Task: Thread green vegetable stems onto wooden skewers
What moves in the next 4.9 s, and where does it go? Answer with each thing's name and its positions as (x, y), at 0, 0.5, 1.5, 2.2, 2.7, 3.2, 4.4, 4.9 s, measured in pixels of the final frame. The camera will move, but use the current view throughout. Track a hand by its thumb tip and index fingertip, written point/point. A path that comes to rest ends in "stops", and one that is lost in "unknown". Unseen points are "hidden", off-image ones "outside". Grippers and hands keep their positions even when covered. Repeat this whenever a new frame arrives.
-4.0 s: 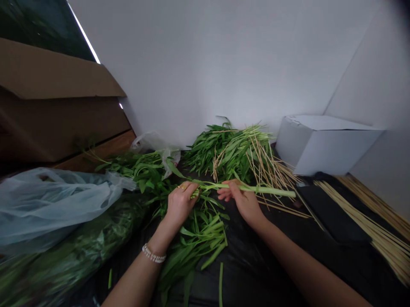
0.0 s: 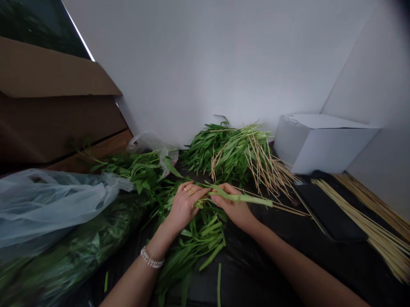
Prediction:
thick green vegetable stem: (240, 198) (229, 190) (231, 215) (231, 222) stops
bunch of short leafy stem pieces: (198, 203) (191, 197) (141, 178) (175, 192) (181, 205) (180, 189) (179, 188) (175, 183)
slender leafy green stem: (209, 186) (209, 186) (209, 186) (201, 181) (207, 163) (199, 180) (214, 183) (216, 184)
left hand: (205, 198)/(212, 189) (197, 193)/(199, 194) (156, 171)/(147, 170) (194, 202)/(186, 177) (200, 194)/(204, 190) (195, 173)/(196, 173) (195, 181)/(200, 178) (182, 178)/(185, 178)
right hand: (213, 196)/(215, 194) (217, 189)/(215, 189) (237, 199)/(228, 203) (224, 191)/(223, 192) (229, 185)/(228, 186) (221, 189)/(223, 183) (226, 182)/(226, 183) (230, 179)/(228, 182)

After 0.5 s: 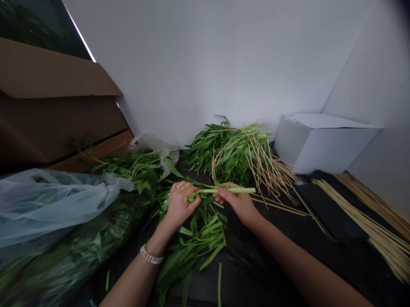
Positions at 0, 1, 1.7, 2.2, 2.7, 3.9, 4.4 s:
thick green vegetable stem: (229, 190) (231, 214) (231, 221) stops
bunch of short leafy stem pieces: (192, 197) (142, 178) (176, 192) (182, 204) (180, 189) (179, 188) (175, 183)
slender leafy green stem: (210, 186) (210, 186) (202, 181) (207, 163) (200, 180) (215, 183) (216, 184)
left hand: (197, 193)/(199, 194) (157, 171)/(148, 170) (194, 202)/(187, 177) (200, 194)/(205, 190) (196, 173)/(196, 173) (196, 181)/(200, 178) (182, 178)/(186, 178)
right hand: (218, 189)/(216, 189) (237, 199)/(228, 203) (225, 191)/(223, 192) (229, 185)/(228, 186) (222, 188)/(223, 183) (226, 182)/(226, 182) (230, 179)/(228, 182)

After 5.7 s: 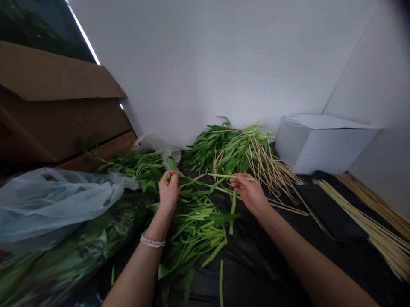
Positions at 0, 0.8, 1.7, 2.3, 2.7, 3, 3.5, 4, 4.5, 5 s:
bunch of short leafy stem pieces: (169, 180) (180, 182) (198, 192) (193, 185) (177, 177) (204, 197) (206, 197) (174, 176) (194, 188) (197, 193)
slender leafy green stem: (218, 176) (218, 182) (217, 186) (213, 185) (222, 183) (219, 190) (215, 191) hidden hidden hidden
left hand: (178, 175)/(182, 177) (187, 175)/(191, 175) (203, 189)/(206, 189) (195, 183)/(197, 185) (181, 174)/(186, 178) (213, 194)/(215, 186) (212, 197)/(216, 197) (179, 171)/(184, 174) (200, 188)/(203, 187) (198, 193)/(203, 189)
right hand: (235, 176)/(236, 177) (226, 184)/(226, 181) (224, 185)/(223, 184) (225, 183)/(225, 185) (225, 184)/(227, 183) (219, 192)/(219, 192) (219, 195)/(217, 198) (221, 203)/(221, 204) (217, 211)/(220, 214) (217, 205)/(217, 206)

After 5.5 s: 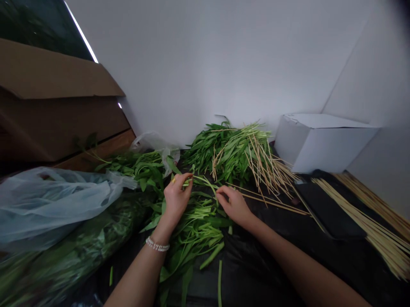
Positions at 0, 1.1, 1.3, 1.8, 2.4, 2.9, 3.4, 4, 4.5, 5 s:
bunch of short leafy stem pieces: (183, 183) (187, 185) (188, 186) (178, 181) (196, 190) (198, 194) (192, 188) (185, 181) (183, 181) (177, 184)
short thin green stem: (206, 181) (206, 182) (205, 183) (211, 186) (211, 188) (211, 192) hidden hidden hidden hidden
long green stem with pointed leaves: (209, 185) (209, 185) (209, 185) (209, 185) (209, 185) (209, 185) (209, 185) (209, 185) (206, 174) (205, 178)
left hand: (191, 179)/(194, 176) (192, 182)/(196, 175) (193, 183)/(195, 180) (183, 178)/(187, 180) (204, 189)/(207, 183) (202, 193)/(205, 191) unknown
right hand: (217, 195)/(216, 197) (222, 190)/(220, 193) (219, 192)/(219, 190) (218, 196)/(219, 200) (221, 192)/(218, 195) (218, 195)/(215, 197) (225, 191)/(223, 192) (233, 193)/(234, 194) (232, 187)/(232, 186) (232, 186)/(229, 179)

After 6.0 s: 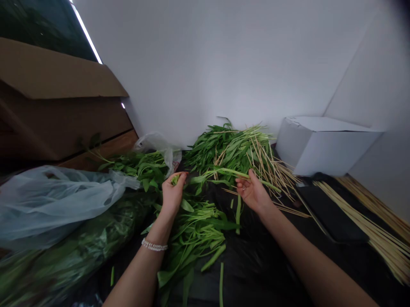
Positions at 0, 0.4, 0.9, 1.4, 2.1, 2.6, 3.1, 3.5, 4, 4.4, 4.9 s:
bunch of short leafy stem pieces: (176, 181) (183, 182) (180, 182) (190, 186) (190, 190) (188, 186) (170, 181) (184, 182) (194, 188) (197, 192) (190, 185)
long green stem with pointed leaves: (234, 173) (237, 180) (241, 184) (235, 188) (229, 196) (233, 189) (245, 182) (245, 182) (243, 184) stops
left hand: (188, 174)/(189, 174) (193, 178)/(195, 176) (188, 177)/(190, 175) (191, 186)/(197, 178) (192, 189)/(193, 185) (192, 186)/(193, 183) (175, 175)/(177, 174) (184, 179)/(187, 178) (199, 187)/(201, 182) (201, 191)/(204, 188) (193, 185)/(196, 185)
right hand: (248, 169)/(242, 176) (240, 178)/(237, 177) (232, 184)/(232, 180) (228, 190)/(225, 190) (226, 195)/(219, 200) (226, 190)/(224, 192) (235, 182)/(234, 179) (234, 183)/(233, 180) (230, 187)/(229, 184) stops

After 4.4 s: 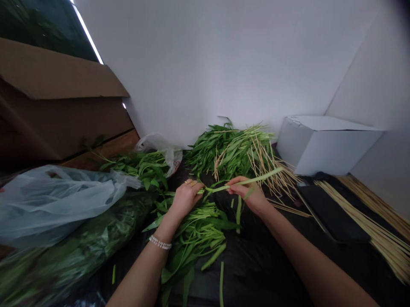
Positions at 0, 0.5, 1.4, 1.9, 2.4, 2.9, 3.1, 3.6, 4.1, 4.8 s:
bunch of short leafy stem pieces: (198, 192) (191, 184) (200, 194) (200, 193) (178, 180) (180, 178) (188, 183) (202, 194) (200, 193) (177, 180)
long green stem with pointed leaves: (243, 182) (242, 184) (245, 185) (243, 185) (252, 180) (253, 181) (248, 186) (244, 189) (236, 184) (248, 175)
left hand: (202, 191)/(204, 188) (193, 185)/(197, 184) (207, 192)/(208, 187) (203, 192)/(207, 189) (187, 179)/(189, 179) (187, 175)/(187, 174) (198, 181)/(198, 179) (209, 193)/(214, 188) (203, 190)/(206, 190) (184, 174)/(187, 173)
right hand: (230, 186)/(229, 185) (230, 187)/(229, 185) (224, 188)/(229, 184) (224, 189)/(228, 186) (231, 182)/(236, 181) (235, 181)/(238, 180) (229, 188)/(230, 185) (223, 192)/(221, 185) (230, 181)/(224, 179) (246, 169)/(241, 172)

